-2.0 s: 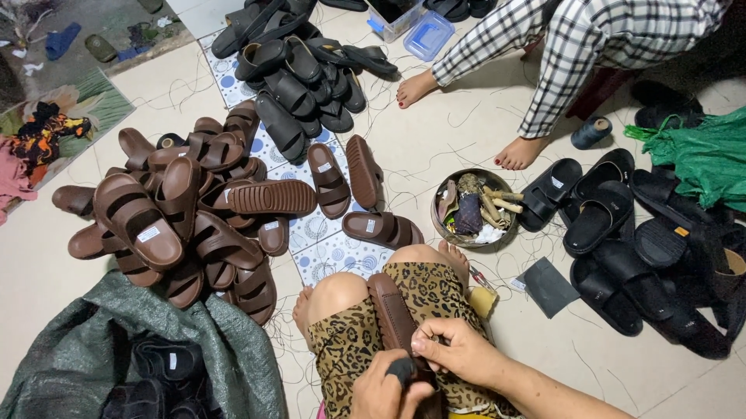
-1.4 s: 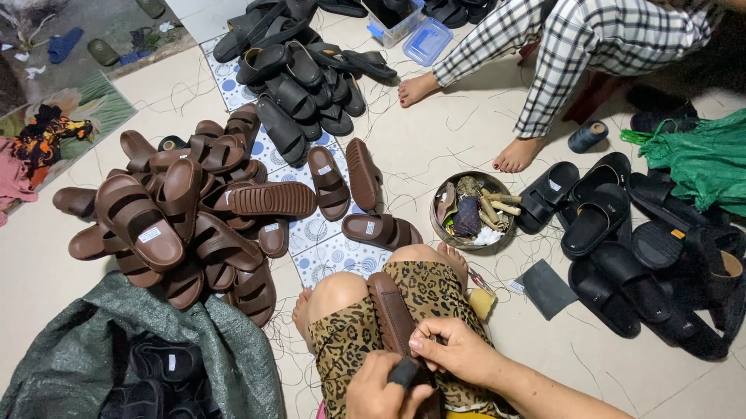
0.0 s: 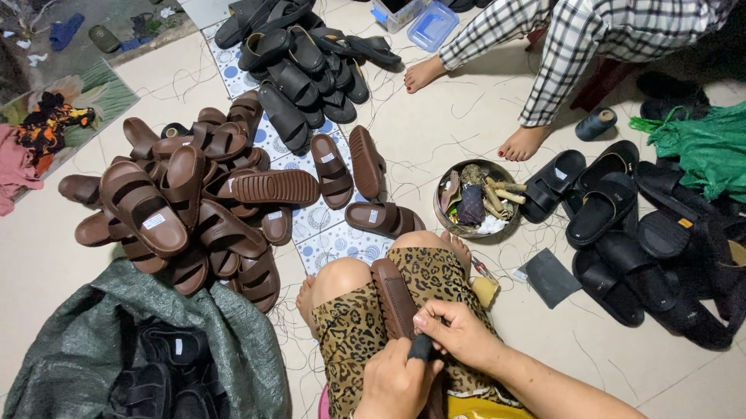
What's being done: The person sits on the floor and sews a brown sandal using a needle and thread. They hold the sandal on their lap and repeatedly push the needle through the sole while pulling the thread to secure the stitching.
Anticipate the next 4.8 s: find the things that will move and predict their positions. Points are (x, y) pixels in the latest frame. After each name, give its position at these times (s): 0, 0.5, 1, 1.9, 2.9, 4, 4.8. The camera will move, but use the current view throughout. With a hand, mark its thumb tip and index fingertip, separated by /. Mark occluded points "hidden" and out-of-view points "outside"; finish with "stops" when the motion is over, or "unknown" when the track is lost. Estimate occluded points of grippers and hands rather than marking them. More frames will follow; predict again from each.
brown sandal: (402, 320) (401, 325) (407, 341) (403, 327) (387, 323) (397, 329) (387, 325)
sewing awl needle: hidden hidden hidden (477, 344) (466, 326) (432, 333) (409, 324)
thin brown thread: hidden hidden hidden (429, 330) (425, 323) hidden (367, 327)
left hand: (439, 359)/(416, 362) (429, 360)/(416, 368) (343, 393)/(355, 399) (371, 367)/(395, 360) (370, 342)/(347, 304) (423, 369)/(373, 300) (302, 360)/(294, 331)
right hand: (415, 319)/(422, 335) (414, 321)/(420, 335) (407, 360)/(393, 358) (456, 353)/(440, 321) (467, 348)/(437, 321) (458, 349)/(425, 329) (419, 334)/(403, 307)

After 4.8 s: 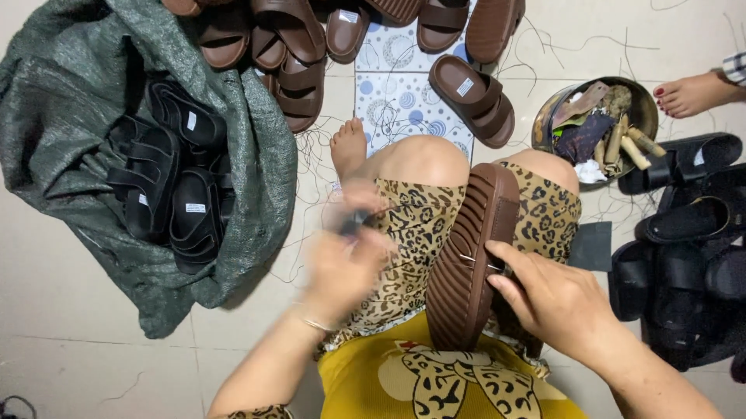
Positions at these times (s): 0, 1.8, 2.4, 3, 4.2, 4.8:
brown sandal: (471, 256) (476, 270) (471, 259) (473, 261) (481, 265) (479, 262)
sewing awl needle: (492, 265) hidden (536, 312) (561, 292) (505, 276) (504, 272)
thin brown thread: (452, 251) (503, 276) (542, 313) (591, 288) (536, 265) hidden
left hand: (357, 243)/(363, 209) (310, 209)/(314, 200) (454, 290)/(408, 284) (450, 311)/(408, 314) (469, 304)/(476, 208) (477, 303)/(477, 213)
right hand: (496, 281)/(496, 245) outside (521, 330)/(510, 333) (545, 272)/(532, 303) (529, 303)/(505, 271) (524, 295)/(507, 270)

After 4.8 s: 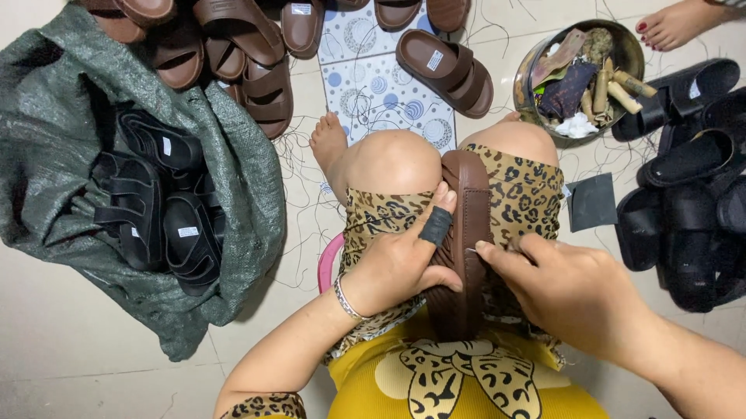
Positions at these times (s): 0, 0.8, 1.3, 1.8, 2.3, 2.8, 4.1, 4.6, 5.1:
brown sandal: (462, 244) (478, 235) (463, 250) (463, 250) (463, 250) (468, 247) (467, 243) (467, 249) (464, 252)
sewing awl needle: (487, 251) (508, 254) (650, 316) hidden hidden hidden (512, 249) (497, 243) (624, 254)
thin brown thread: hidden hidden (489, 257) (486, 255) (490, 250) (492, 273) hidden (449, 238) (491, 251)
left hand: (465, 286)/(449, 196) (450, 261)/(445, 277) (409, 235)/(404, 210) (415, 248)/(408, 232) (258, 210)/(251, 191) (461, 281)/(448, 252) (467, 275)/(455, 183) (421, 259)/(413, 258) (427, 237)/(427, 220)
right hand: (510, 272)/(489, 249) (531, 265)/(519, 225) (603, 319)/(597, 326) (530, 306)/(532, 301) (709, 198)/(691, 184) (515, 286)/(505, 277) (535, 278)/(493, 242) (493, 250)/(490, 221) (598, 270)/(575, 225)

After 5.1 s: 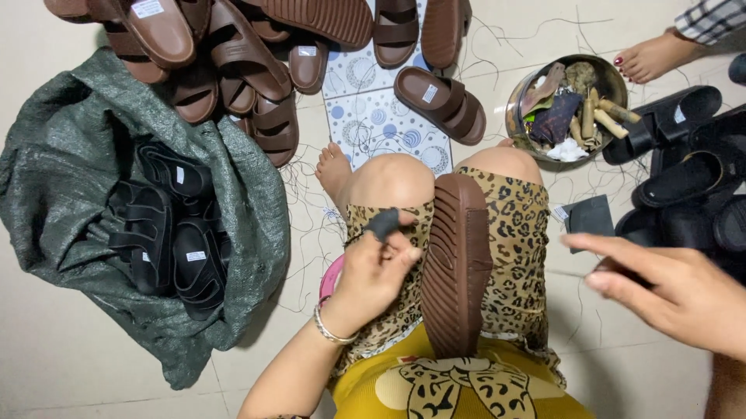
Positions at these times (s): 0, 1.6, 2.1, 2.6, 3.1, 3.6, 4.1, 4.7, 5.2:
sewing awl needle: (606, 263) hidden hidden (608, 216) (483, 253) (498, 250) (487, 247) (545, 263) (547, 267)
thin brown thread: (480, 263) (474, 257) (490, 291) (485, 249) (472, 246) (456, 243) (440, 239) (485, 259) (484, 257)
left hand: (419, 249)/(419, 234) (343, 243)/(350, 227) (440, 268)/(414, 237) (386, 304)/(400, 301) (449, 287)/(444, 193) (460, 278)/(450, 188) (412, 282)/(427, 271) (381, 223)/(377, 202) (378, 227)/(375, 203)
right hand: (584, 279)/(559, 237) (657, 208)/(663, 187) (502, 305)/(484, 304) (579, 204)/(570, 196) (512, 279)/(483, 247) (525, 272)/(483, 241) (486, 258)/(483, 224) (537, 278)/(522, 263) (499, 329)/(501, 328)

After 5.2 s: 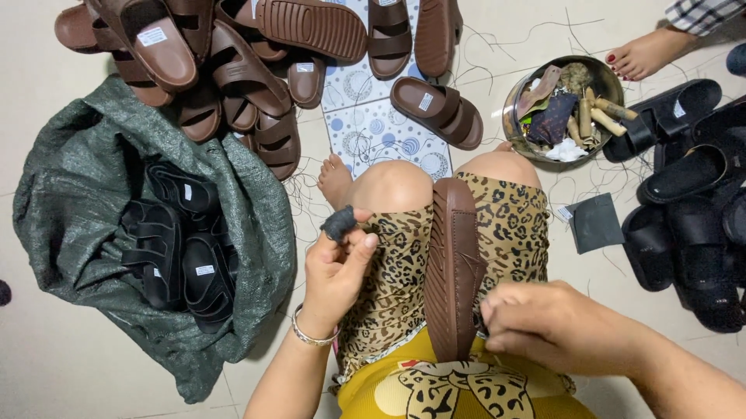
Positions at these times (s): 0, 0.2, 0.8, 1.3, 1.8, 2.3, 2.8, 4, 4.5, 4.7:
sewing awl needle: (538, 270) (539, 272) (734, 193) (639, 216) (554, 237) (477, 255) (499, 247) (604, 211) (480, 244) (480, 241)
thin brown thread: (473, 263) (471, 262) (470, 251) (473, 272) (567, 234) (496, 172) (496, 172) (467, 216) (492, 166) (492, 166)
left hand: (370, 238)/(366, 215) (368, 237)/(365, 216) (278, 223)/(273, 215) (442, 306)/(446, 251) (427, 309)/(404, 321) (450, 290)/(437, 197) (460, 284)/(440, 191) (344, 215)/(347, 199) (451, 281)/(431, 195) (458, 276)/(440, 185)
right hand: (490, 333)/(494, 333) (504, 281)/(507, 268) (689, 173)/(692, 174) (504, 309)/(494, 299) (547, 216)/(547, 255) (504, 279)/(473, 250) (520, 271)/(479, 242) (608, 231)/(577, 198) (506, 266)/(476, 241) (499, 267)/(483, 243)

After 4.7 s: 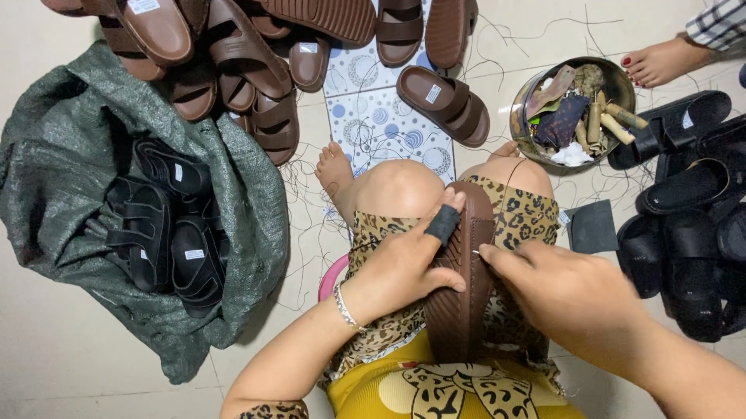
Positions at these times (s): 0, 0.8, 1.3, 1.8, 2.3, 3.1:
brown sandal: (463, 270) (460, 272) (460, 277) (465, 286) (456, 287) (456, 279)
sewing awl needle: (490, 255) (563, 244) (563, 266) (564, 293) (539, 305) hidden
thin brown thread: (512, 178) (487, 251) (489, 275) (491, 281) (484, 284) hidden
left hand: (464, 289)/(454, 195) (429, 266)/(419, 275) (369, 240)/(356, 209) (494, 318)/(443, 248) (475, 320)/(439, 304) (469, 319)/(433, 252)
right hand: (507, 282)/(492, 257) (577, 283)/(547, 240) (542, 308)/(541, 297) (528, 312)/(526, 290) (495, 324)/(500, 294) (504, 281)/(500, 278)

